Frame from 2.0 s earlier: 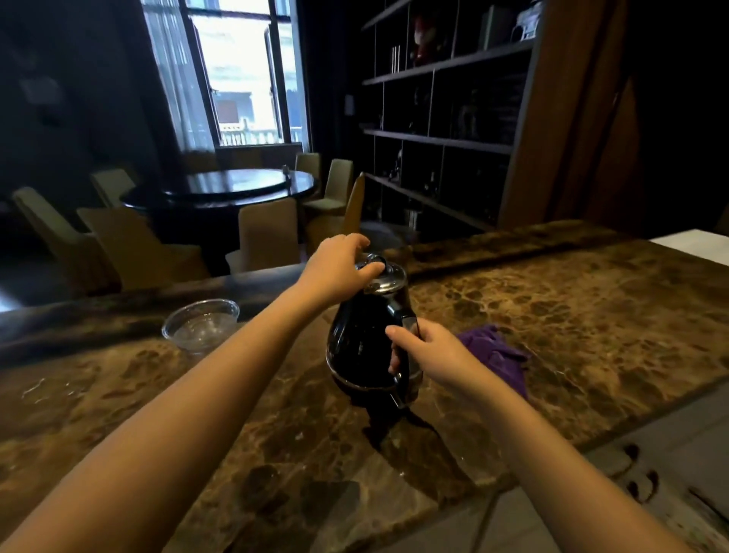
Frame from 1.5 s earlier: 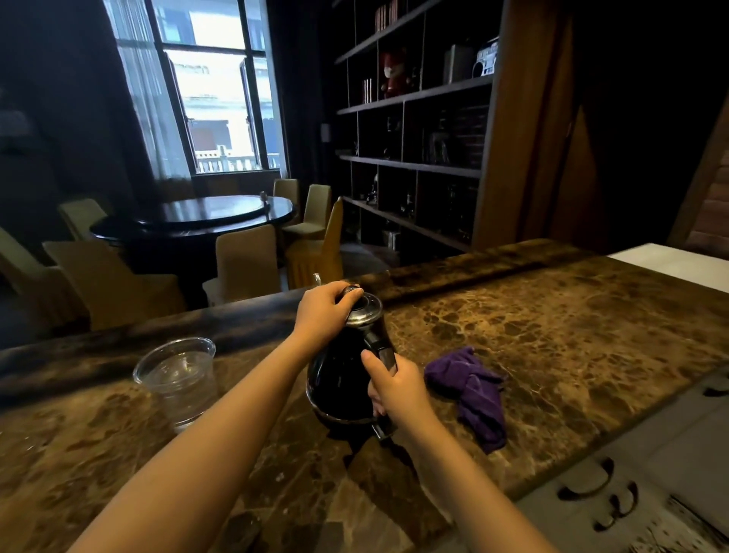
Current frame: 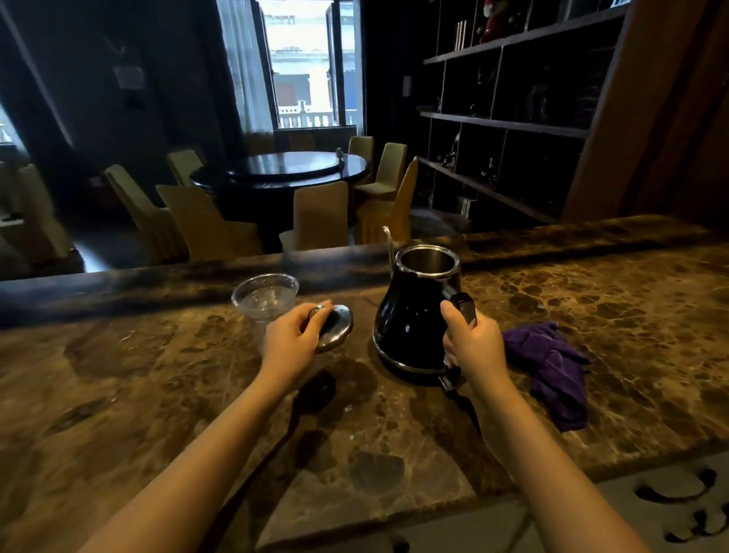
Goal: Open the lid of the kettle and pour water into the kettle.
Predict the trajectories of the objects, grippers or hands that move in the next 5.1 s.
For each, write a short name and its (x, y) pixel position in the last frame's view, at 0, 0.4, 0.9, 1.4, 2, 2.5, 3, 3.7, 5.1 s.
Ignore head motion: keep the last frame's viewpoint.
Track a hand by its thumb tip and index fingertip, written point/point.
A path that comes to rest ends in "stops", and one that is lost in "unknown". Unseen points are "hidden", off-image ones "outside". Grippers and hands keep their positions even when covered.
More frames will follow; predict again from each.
black gooseneck kettle: (418, 316) (405, 315) (397, 314) (394, 313) (389, 315) (391, 312) stops
round steel kettle lid: (333, 327) (287, 391) (280, 392) stops
clear plastic cup: (268, 308) (268, 308) (268, 308) (268, 314) (301, 285) (345, 250) (353, 247) (358, 238) (362, 220)
left hand: (325, 309)/(332, 307) (281, 374)/(284, 363) (275, 359)/(265, 343) (297, 331)/(249, 299) (327, 299)/(294, 265) (370, 265)/(338, 221) (369, 271)/(344, 219) (370, 266)/(352, 210) (360, 248)/(361, 186)
right hand: (441, 303)/(448, 328) (428, 303)/(435, 329) (423, 303)/(428, 328) (424, 304)/(433, 331) (422, 304)/(427, 332) (423, 303)/(428, 329) (422, 303)/(423, 325) (423, 303)/(422, 320) (422, 304)/(425, 327)

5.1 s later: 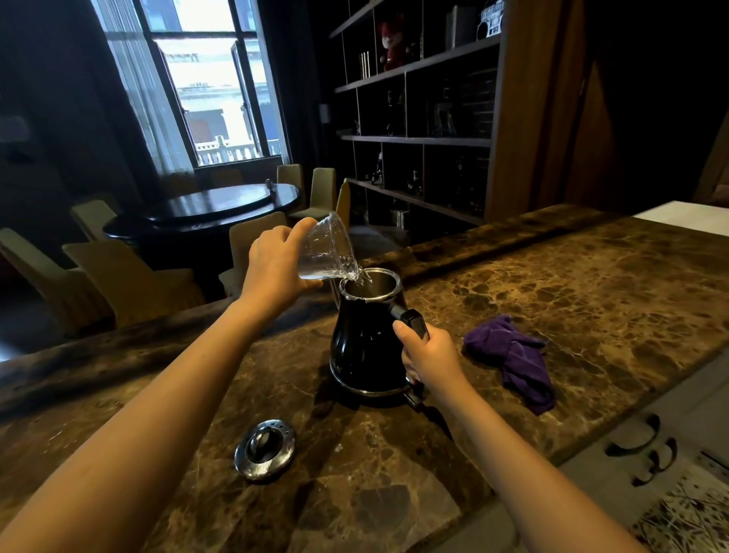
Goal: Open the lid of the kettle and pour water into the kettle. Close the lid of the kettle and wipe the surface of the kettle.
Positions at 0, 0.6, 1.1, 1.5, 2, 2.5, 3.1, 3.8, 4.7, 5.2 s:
black gooseneck kettle: (370, 336) (371, 336) (371, 337) (370, 336) (369, 337) (367, 339) (370, 341) (376, 341) (384, 335) (394, 338)
round steel kettle lid: (264, 448) (264, 448) (264, 448) (264, 448) (264, 448) (264, 448) (271, 441) (377, 282) stops
clear plastic cup: (320, 253) (328, 253) (325, 245) (304, 272) (252, 328) (243, 358) stops
left hand: (321, 281)/(312, 220) (318, 269)/(331, 218) (317, 264)/(323, 212) (329, 290)/(285, 249) (281, 337)/(235, 311) (262, 372)/(212, 358) (269, 419)/(265, 417) (375, 262)/(368, 262) (377, 272)/(371, 266) (381, 339)/(372, 341)
right hand: (393, 324)/(401, 346) (394, 325)/(403, 346) (393, 325)/(403, 345) (393, 324)/(403, 345) (394, 323)/(404, 347) (395, 323)/(405, 349) (394, 325)/(404, 350) (392, 325)/(404, 349) (367, 334)/(372, 348) (495, 372)/(508, 357)

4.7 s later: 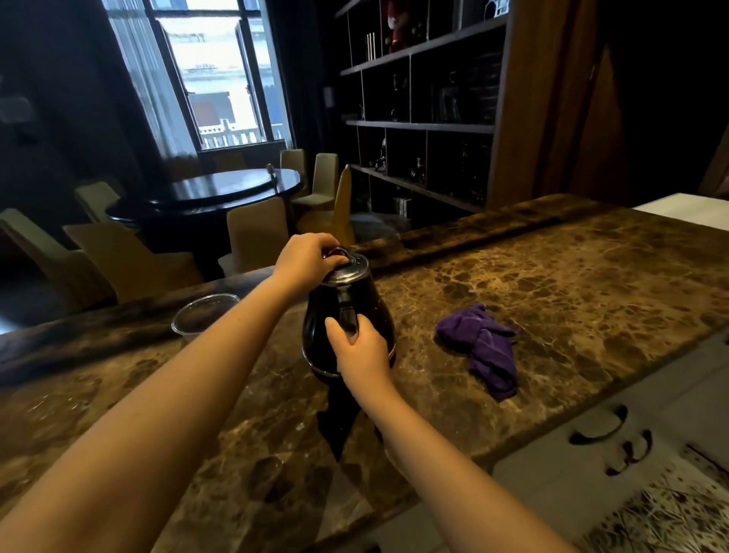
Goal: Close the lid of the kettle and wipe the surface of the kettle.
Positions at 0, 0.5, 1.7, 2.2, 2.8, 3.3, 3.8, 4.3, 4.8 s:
purple cloth: (482, 344) (478, 334) (459, 320) (377, 300) (390, 342) (375, 312) (398, 373) (397, 359) (407, 389)
left hand: (344, 257)/(340, 250) (341, 322)/(334, 325) (297, 303)/(292, 319) (287, 294)/(296, 318) (292, 292)/(297, 322) (288, 295)/(297, 324) (285, 303)/(289, 315) (296, 272)/(299, 306) (290, 270)/(288, 298)
right hand: (327, 317)/(332, 331) (458, 359)/(473, 344) (477, 238)/(478, 243) (325, 314)/(315, 284) (342, 381)/(321, 363) (357, 286)/(358, 267) (387, 330)/(388, 322) (368, 283)/(368, 266) (392, 332)/(389, 317)

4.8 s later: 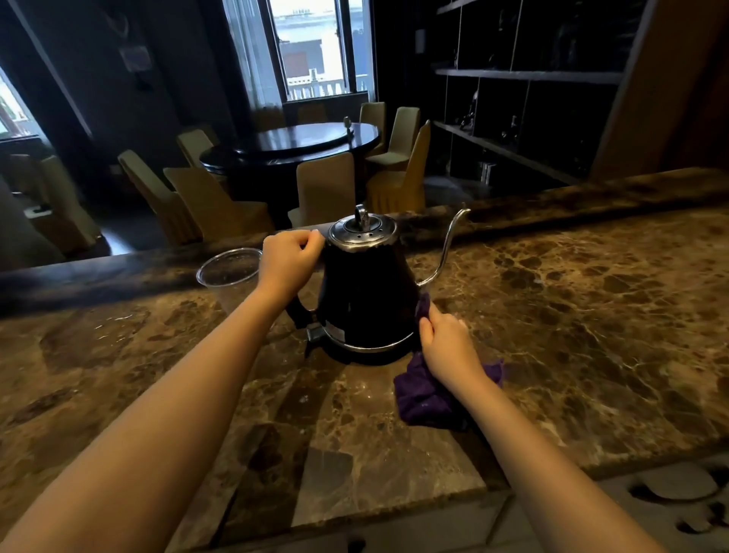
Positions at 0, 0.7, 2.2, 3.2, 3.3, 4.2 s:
purple cloth: (433, 382) (437, 357) (470, 370) (453, 397) (438, 383) (389, 295)
left hand: (314, 231)/(309, 262) (319, 219)/(318, 247) (322, 218)/(318, 247) (372, 245)/(355, 224) (369, 246)/(361, 225) (379, 218)/(369, 221)
right hand: (424, 316)/(426, 298) (414, 240)/(404, 236) (473, 282)/(469, 271) (402, 414)/(394, 373) (417, 400)/(415, 357) (365, 318)/(390, 269)

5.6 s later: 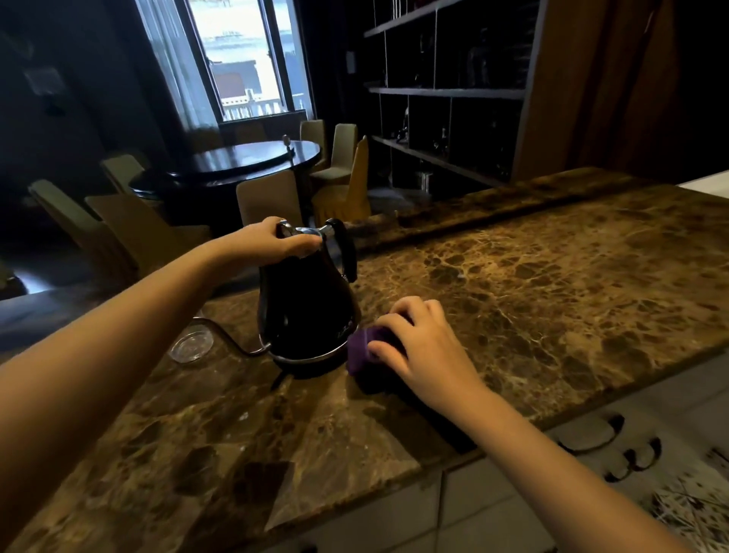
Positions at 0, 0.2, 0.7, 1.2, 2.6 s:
purple cloth: (376, 351) (386, 364) (412, 327) (361, 339) (452, 342)
left hand: (318, 241)/(294, 229) (327, 246)/(294, 236) (310, 259)/(313, 235) (311, 239)/(319, 232) (309, 237)/(306, 214)
right hand: (370, 343)/(378, 321) (385, 359)/(402, 319) (409, 285)/(409, 262) (342, 332)/(352, 294) (429, 336)/(419, 311)

